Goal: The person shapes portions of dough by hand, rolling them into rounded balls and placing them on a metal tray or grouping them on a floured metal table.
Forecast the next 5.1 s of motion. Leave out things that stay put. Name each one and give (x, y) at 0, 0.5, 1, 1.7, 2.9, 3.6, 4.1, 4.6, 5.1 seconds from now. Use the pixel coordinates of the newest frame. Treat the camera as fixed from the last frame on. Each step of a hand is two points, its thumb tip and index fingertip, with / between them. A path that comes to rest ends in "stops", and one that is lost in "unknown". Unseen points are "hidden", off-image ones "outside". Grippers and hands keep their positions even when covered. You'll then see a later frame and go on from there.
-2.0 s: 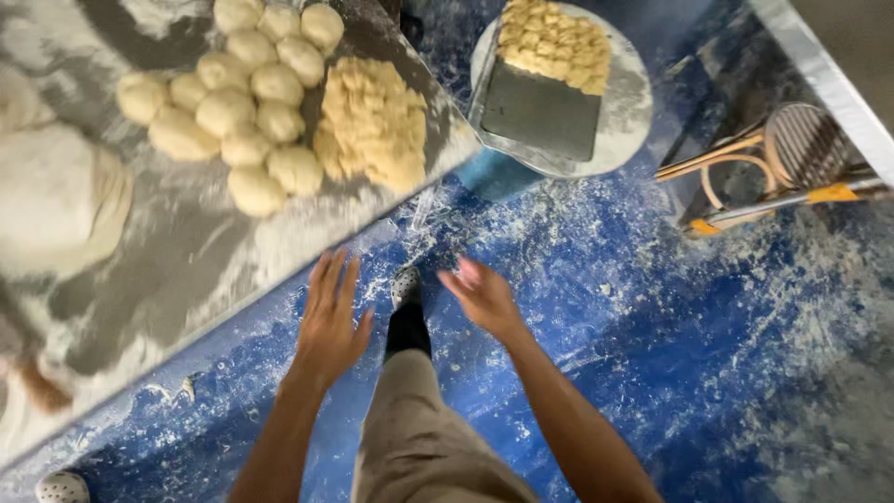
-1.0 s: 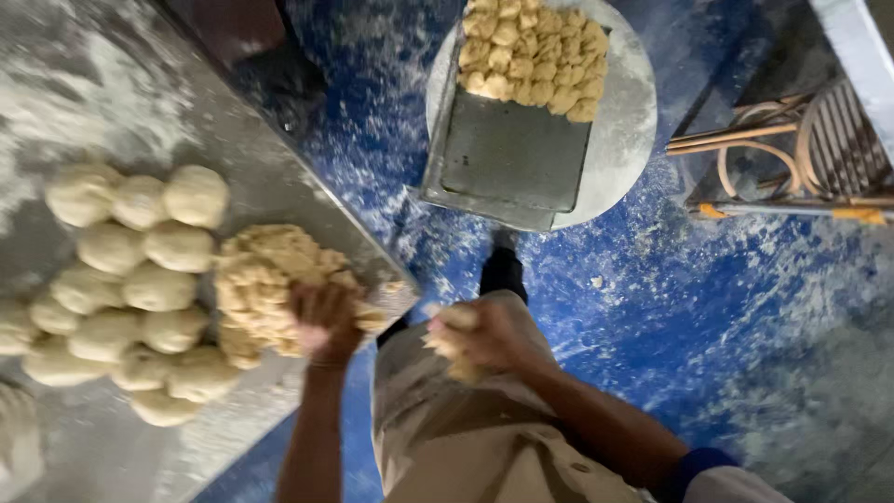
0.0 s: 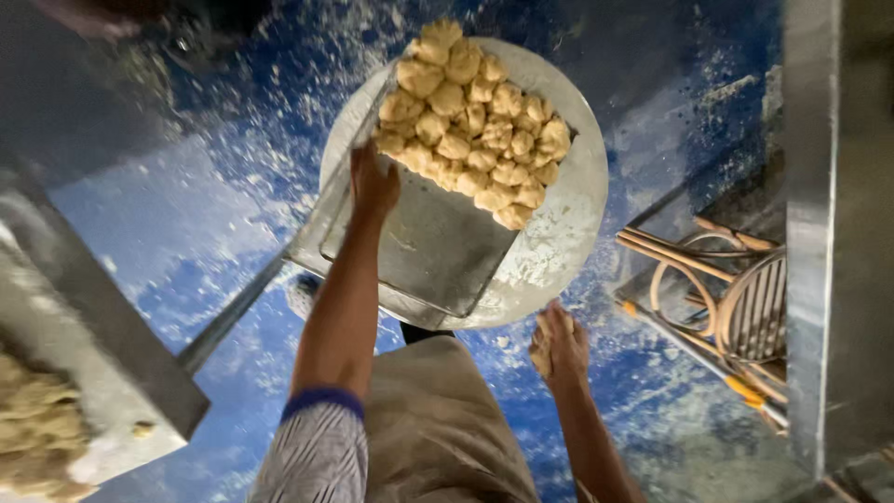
yellow dough lump: (545, 349) (522, 341) (515, 341) outside hidden hidden hidden hidden hidden
hand-shaped dough portion: (390, 142) (396, 148) (350, 180) outside outside outside outside outside outside
left hand: (397, 164)/(377, 140) (409, 152)/(386, 146) (343, 171)/(338, 150) outside/(146, 501) outside outside outside outside outside
right hand: (550, 307)/(543, 307) (537, 315)/(514, 315) (508, 314)/(505, 322) outside/(260, 487) outside outside (78, 449)/(80, 431) outside outside

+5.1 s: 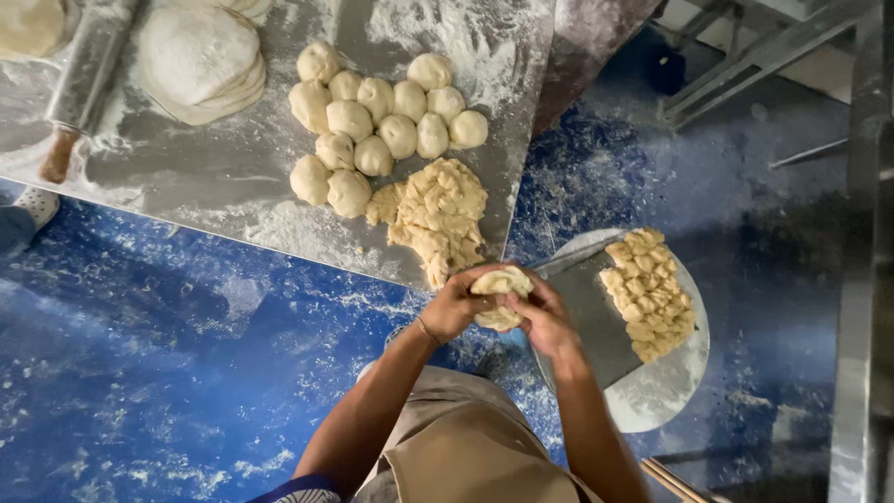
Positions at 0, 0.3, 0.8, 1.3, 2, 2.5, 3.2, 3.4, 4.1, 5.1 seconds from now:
hand-shaped dough portion: (500, 296) (490, 289) (490, 291) (502, 286) (603, 273) (605, 265) (327, 174) (238, 123) (185, 113) (185, 113)
pale dough ball: (335, 151) (335, 151) (335, 151) (335, 151) (335, 151) (335, 151) (335, 151) (329, 153) (307, 158) (330, 156)
pale dough ball: (310, 179) (310, 179) (310, 179) (310, 179) (310, 179) (310, 179) (310, 179) (302, 178) (274, 177) (272, 153)
left hand: (499, 299)/(509, 270) (492, 288)/(501, 265) (484, 255)/(492, 240) (512, 251)/(508, 238) (608, 228)/(612, 223) (610, 223)/(601, 217) (237, 186)/(311, 147) (191, 161)/(161, 123) (305, 184)/(279, 127) (310, 136)/(308, 117)
right hand: (510, 292)/(506, 262) (490, 309)/(505, 270) (505, 309)/(511, 276) (523, 309)/(519, 275) (590, 305)/(613, 282) (611, 278)/(591, 266) (333, 215)/(322, 181) (240, 163)/(203, 124) (333, 151)/(330, 144) (351, 136)/(346, 138)

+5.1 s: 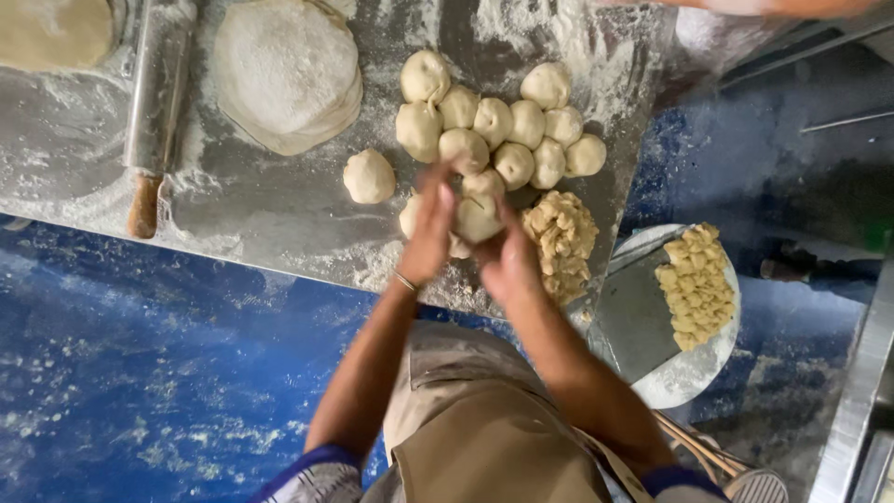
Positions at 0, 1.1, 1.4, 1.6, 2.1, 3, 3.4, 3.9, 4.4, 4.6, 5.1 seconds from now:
hand-shaped dough portion: (369, 176) hidden hidden (360, 185) (343, 213) (368, 218) hidden hidden hidden hidden hidden
pale dough ball: (425, 77) (425, 77) (425, 77) (425, 77) (425, 77) (425, 77) (447, 79) (432, 86) (405, 133) stops
pale dough ball: (458, 108) (458, 108) (458, 108) (458, 108) (458, 108) (458, 108) (458, 108) (458, 108) (471, 163) (476, 164) (487, 166)
pale dough ball: (492, 120) (492, 120) (492, 120) (492, 120) (492, 120) (492, 120) (492, 120) (492, 120) (491, 169) (500, 171) hidden
pale dough ball: (548, 162) (548, 162) (548, 162) (548, 162) (548, 162) (548, 162) (548, 162) (548, 162) (548, 162) (548, 162) (556, 217)
pale dough ball: (464, 149) (464, 149) (464, 149) (464, 149) (444, 159) hidden hidden hidden hidden hidden hidden
pale dough ball: (478, 217) (406, 172) (355, 154) (369, 148) (355, 164) (375, 162) (375, 162) hidden hidden hidden hidden
pale dough ball: (460, 245) (421, 206) (430, 169) (505, 234) stops
left hand: (458, 189)/(450, 157) (396, 201)/(405, 147) (382, 179)/(329, 146) (390, 176)/(332, 135) (429, 211)/(406, 168) (484, 173)/(498, 113) (443, 157)/(465, 87) (431, 143)/(444, 83) (464, 184)/(483, 140) (463, 186)/(479, 136) (483, 186)/(495, 132)
right hand: (503, 195)/(483, 182) (413, 235)/(429, 196) (427, 200)/(448, 179) (436, 198)/(458, 168) (453, 172)/(440, 140) (542, 215)/(563, 192) (488, 213)/(506, 173) (499, 182)/(526, 156) (493, 195)/(498, 144) (495, 195)/(510, 140) (536, 229)/(574, 199)

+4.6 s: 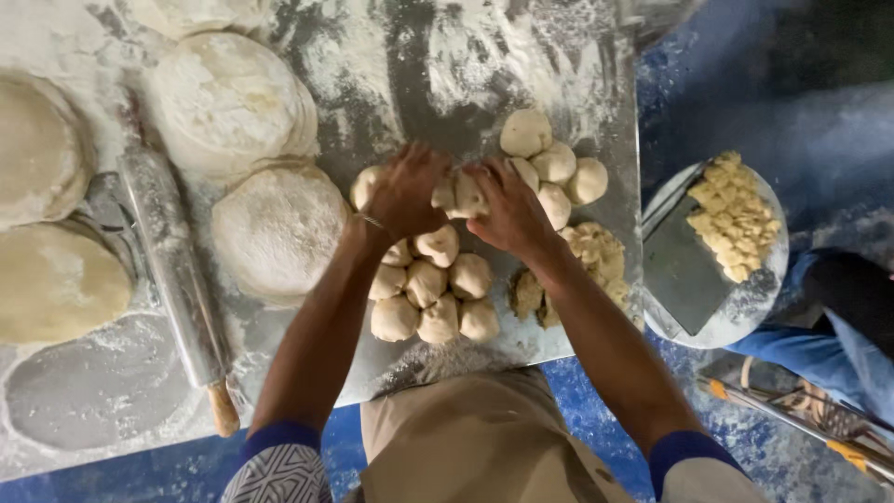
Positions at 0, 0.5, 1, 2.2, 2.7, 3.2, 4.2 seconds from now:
pale dough ball: (521, 175) (521, 175) (521, 175) (387, 121) (448, 182) (532, 212) (532, 212)
pale dough ball: (525, 133) (525, 133) (525, 133) (378, 68) (444, 122) (558, 210) (554, 180)
pale dough ball: (553, 162) (553, 162) (553, 162) (500, 104) (504, 191) (510, 203) (520, 221)
pale dough ball: (587, 180) (587, 180) (587, 180) (504, 158) (501, 229) (597, 244) (597, 244)
pale dough ball: (552, 205) (540, 214) (477, 234) (449, 181) hidden hidden hidden
left hand: (441, 218)/(437, 164) (459, 213)/(451, 156) (466, 231)/(466, 157) (394, 153)/(384, 68) (454, 200)/(449, 126) (571, 260)/(564, 202) (591, 331)/(614, 281)
right hand: (474, 214)/(467, 160) (526, 228)/(552, 189) (464, 257)/(485, 218) (496, 126)/(499, 124) (496, 200)/(516, 185) (643, 308)/(648, 303) (599, 313)/(604, 283)

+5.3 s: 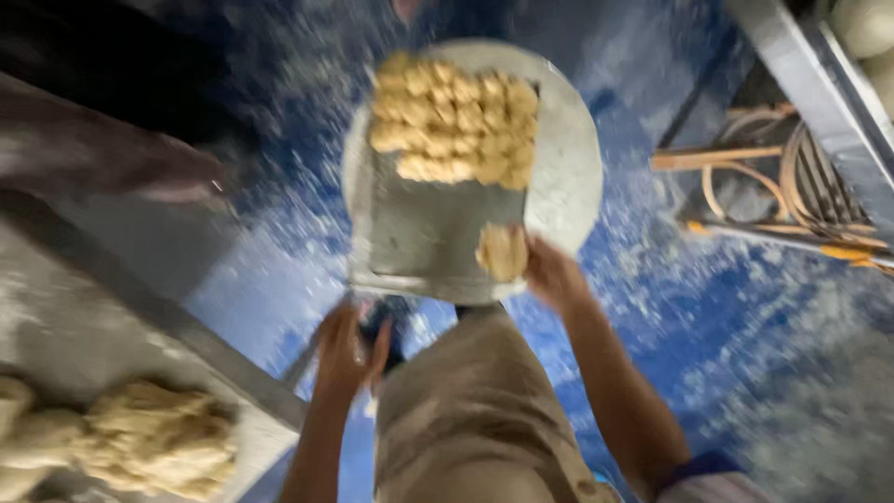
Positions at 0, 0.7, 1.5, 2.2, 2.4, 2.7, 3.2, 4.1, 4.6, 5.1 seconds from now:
yellow dough lump: (503, 251) (535, 301) (496, 387) hidden hidden hidden hidden hidden hidden hidden
hand-shaped dough portion: (387, 137) (387, 137) (398, 376) (567, 494) (559, 448) outside outside outside outside outside
left hand: (384, 329)/(364, 307) (394, 188)/(392, 187) (397, 371)/(400, 345) (552, 454)/(557, 394) (561, 491)/(579, 426) outside/(319, 448) outside outside outside outside
right hand: (537, 236)/(517, 230) (522, 295)/(520, 293) (505, 338)/(482, 345) outside/(575, 433) (545, 402)/(548, 345) (406, 498)/(368, 460) (220, 437)/(200, 431) outside outside outside

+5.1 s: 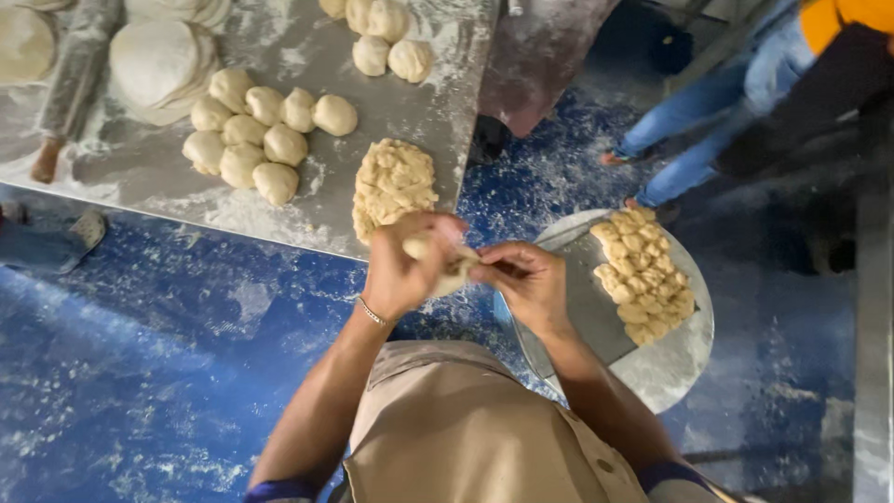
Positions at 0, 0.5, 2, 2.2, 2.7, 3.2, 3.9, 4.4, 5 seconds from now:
hand-shaped dough portion: (444, 265) (467, 254) (448, 194) (456, 215) (510, 250) (541, 278) (556, 262) (518, 254) (451, 225)
left hand: (442, 233)/(457, 224) (462, 209)/(484, 208) (440, 211)/(438, 166) (470, 254)/(454, 182) (519, 294)/(521, 240) (551, 262)/(563, 235) (561, 198)/(582, 202) (519, 205)/(532, 180) (434, 202)/(452, 186)
right hand: (478, 267)/(480, 246) (495, 268)/(476, 243) (497, 208)/(504, 186) (464, 229)/(466, 212) (509, 274)/(511, 249) (536, 301)/(542, 275) (561, 302)/(586, 256) (545, 273)/(533, 240) (450, 256)/(473, 217)

